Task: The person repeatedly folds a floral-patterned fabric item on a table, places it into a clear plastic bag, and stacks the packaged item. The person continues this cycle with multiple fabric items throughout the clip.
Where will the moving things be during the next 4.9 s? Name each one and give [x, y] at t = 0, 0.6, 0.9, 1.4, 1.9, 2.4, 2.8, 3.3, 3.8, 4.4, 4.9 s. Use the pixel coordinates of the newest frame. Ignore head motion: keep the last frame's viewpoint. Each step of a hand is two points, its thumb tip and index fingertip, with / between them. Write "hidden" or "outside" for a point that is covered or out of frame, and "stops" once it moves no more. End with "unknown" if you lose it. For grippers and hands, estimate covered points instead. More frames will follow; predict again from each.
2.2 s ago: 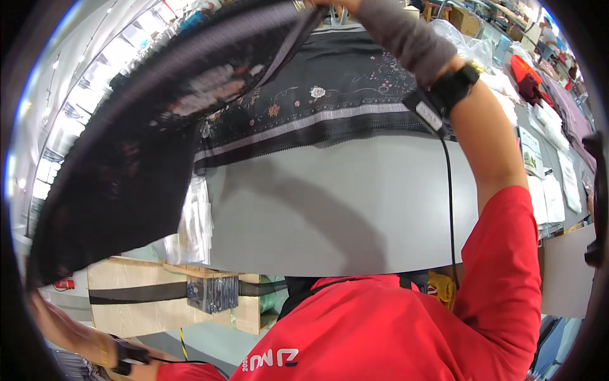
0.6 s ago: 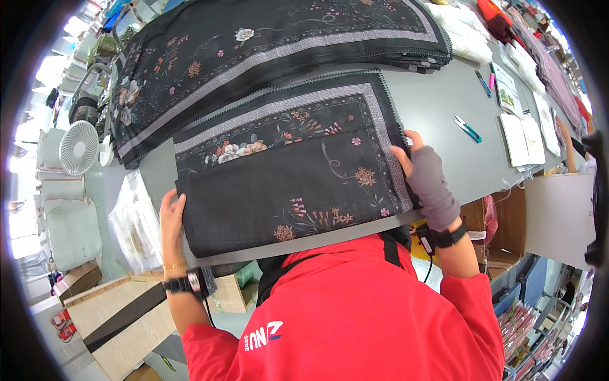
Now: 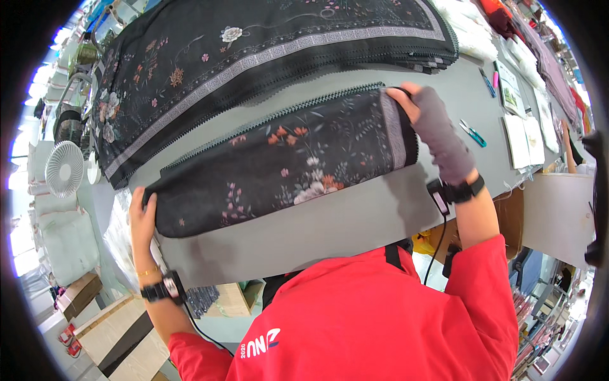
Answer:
black floral scarf: [284, 167] [274, 163] [304, 142] [305, 150] [267, 167] [260, 172] [294, 157] [302, 156] [302, 156] [294, 162] [312, 174]
clear plastic bag: hidden hidden hidden hidden hidden hidden [133, 245] [128, 237] [285, 260] [143, 223] [228, 168]
left hand: [152, 199]/[149, 192] [194, 219]/[172, 218] [274, 178]/[272, 165] [256, 221]/[259, 186] [231, 163]/[243, 156] [238, 171]/[238, 157] [154, 243]/[147, 246] [151, 249]/[151, 244] [240, 252]/[239, 249] [127, 265]/[120, 248] [275, 197]/[259, 181]
right hand: [392, 92]/[394, 92] [356, 140]/[359, 112] [307, 147]/[309, 159] [358, 146]/[375, 117] [289, 173]/[290, 161] [273, 181]/[256, 138] [307, 181]/[285, 143] [238, 234]/[234, 217] [285, 251]/[282, 241] [316, 199]/[298, 165] [297, 197]/[273, 170]

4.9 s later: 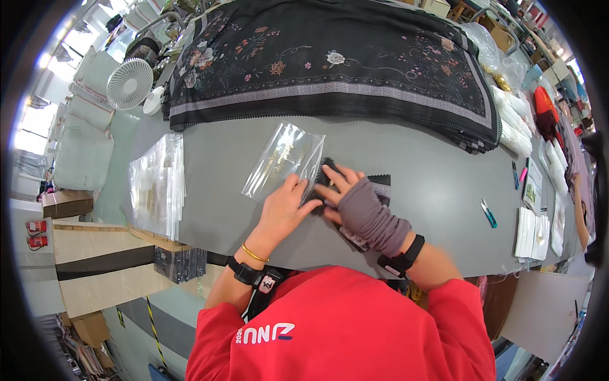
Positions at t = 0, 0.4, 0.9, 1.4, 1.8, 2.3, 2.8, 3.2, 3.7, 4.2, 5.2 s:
black floral scarf: [350, 198] [337, 197] [310, 167] [280, 149] [296, 175] [283, 170] [269, 169] [267, 166] [273, 165] [248, 197] [178, 251]
clear plastic bag: [284, 162] [298, 164] [293, 148] [279, 144] [298, 170] [288, 172] [274, 171] [269, 166] [277, 165] [255, 195] [179, 250]
left hand: [311, 204]/[304, 185] [314, 200]/[313, 173] [306, 200]/[321, 172] [291, 189]/[303, 160] [308, 220]/[325, 190] [270, 151]/[275, 127] [288, 183]/[289, 141] [291, 205]/[295, 173] [273, 229]/[270, 227] [242, 252]/[236, 248] [169, 274]/[169, 283]
right hand: [329, 211]/[320, 181] [321, 204]/[316, 180] [289, 177]/[288, 147] [260, 171]/[257, 139] [277, 205]/[275, 165] [254, 179]/[254, 140] [269, 207]/[262, 160] [315, 185]/[309, 160] [288, 218]/[286, 215] [266, 211]/[243, 201] [324, 193]/[322, 198]

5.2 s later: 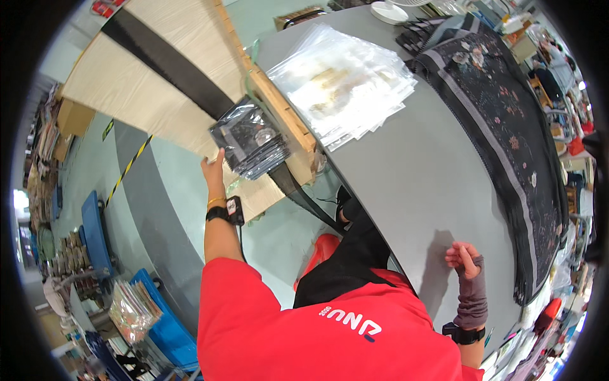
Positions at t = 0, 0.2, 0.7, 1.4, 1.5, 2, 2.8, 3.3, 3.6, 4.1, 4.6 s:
black floral scarf: [245, 133] [250, 137] hidden hidden hidden hidden [265, 147] stops
clear plastic bag: [245, 133] [250, 137] hidden hidden hidden hidden [265, 147] stops
black floral scarf: [519, 143] [519, 143] [517, 160] [531, 186] [533, 175] [531, 186] [522, 153] [518, 147] [531, 121] [523, 130] [524, 130]
left hand: [219, 146]/[205, 152] [230, 153]/[222, 147] [299, 69]/[301, 62] [536, 292]/[537, 292] [560, 280]/[559, 279] [524, 287]/[528, 287] [488, 109]/[489, 108] [475, 63]/[473, 61] [523, 126]/[517, 119] [514, 142]/[516, 137] [521, 143]/[521, 141]
right hand: [462, 244]/[452, 243] [473, 256]/[464, 255] [522, 294]/[520, 295] [537, 301]/[530, 298] [527, 294]/[520, 296] [525, 296]/[520, 300] [526, 330]/[533, 324] [560, 271]/[563, 263] [535, 164]/[536, 157] [527, 152]/[530, 147] [537, 162]/[540, 151]

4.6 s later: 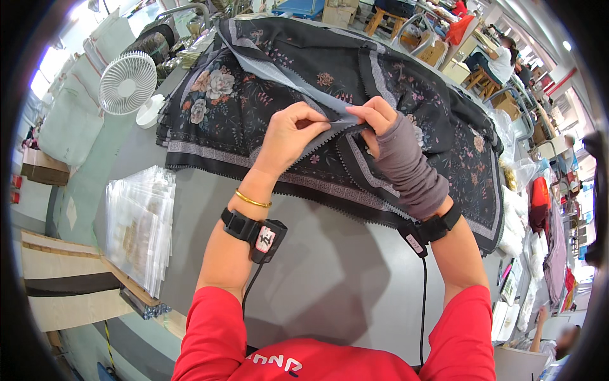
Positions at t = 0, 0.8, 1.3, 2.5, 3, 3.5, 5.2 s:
black floral scarf: [357, 86] [384, 92] [509, 204] [390, 345] [337, 184] [54, 314] [326, 295]
left hand: [326, 127]/[325, 125] [400, 215]/[383, 174] [170, 208]/[190, 219] unknown
right hand: [363, 129]/[352, 116] [462, 19]/[453, 5] unknown

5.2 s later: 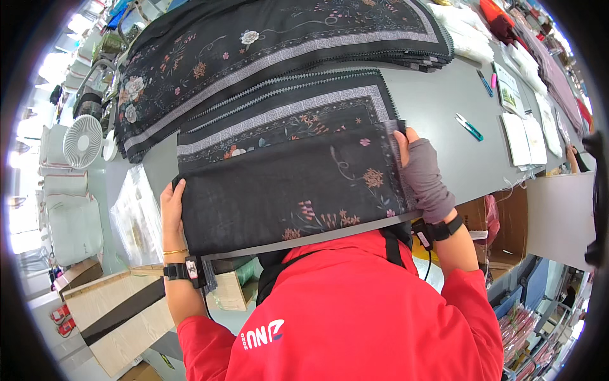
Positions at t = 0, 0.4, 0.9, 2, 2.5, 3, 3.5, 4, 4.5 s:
black floral scarf: [290, 171] [294, 173] [285, 142] [309, 126] [303, 126] [259, 148] [274, 144] [291, 135] [283, 137]
left hand: [180, 183]/[183, 180] [192, 267]/[191, 250] [170, 162]/[160, 155] [255, 188]/[261, 160] [305, 158]/[294, 126] [237, 149]/[241, 147] [186, 183]/[183, 178] [163, 228]/[160, 230] [156, 234]/[151, 234]
right hand: [402, 137]/[406, 131] [416, 211]/[411, 200] [361, 82]/[374, 75] [302, 140]/[314, 117] [364, 109]/[372, 104] [262, 155]/[265, 135] [281, 160]/[265, 121] [300, 145]/[290, 115] [303, 173]/[301, 162]

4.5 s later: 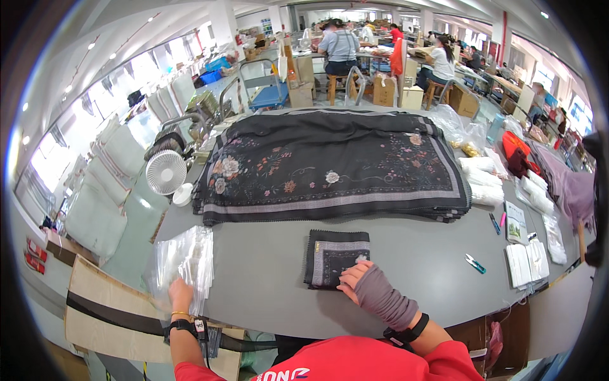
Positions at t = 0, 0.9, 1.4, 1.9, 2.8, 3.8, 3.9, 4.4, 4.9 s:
black floral scarf: [337, 259] [343, 259] [336, 261] [363, 273] [326, 275] [310, 256] [309, 256] [312, 267] [312, 268]
clear plastic bag: [179, 269] [328, 308] [260, 241] [296, 264] [306, 260] [308, 255] [308, 254] [312, 266] [310, 267]
left hand: [187, 287]/[181, 284] [286, 309]/[293, 300] [292, 273]/[277, 258] [320, 292]/[323, 278] [334, 298]/[345, 279] [357, 321]/[347, 296] [355, 319]/[345, 292] [342, 330]/[347, 315] [326, 276]/[328, 249]
right hand: [343, 288]/[345, 280] [354, 314]/[351, 311] [330, 280]/[319, 248] [350, 276]/[346, 256] [353, 309]/[333, 281] [319, 284]/[301, 257] [317, 287]/[298, 256] [320, 297]/[297, 275] [347, 316]/[336, 294]

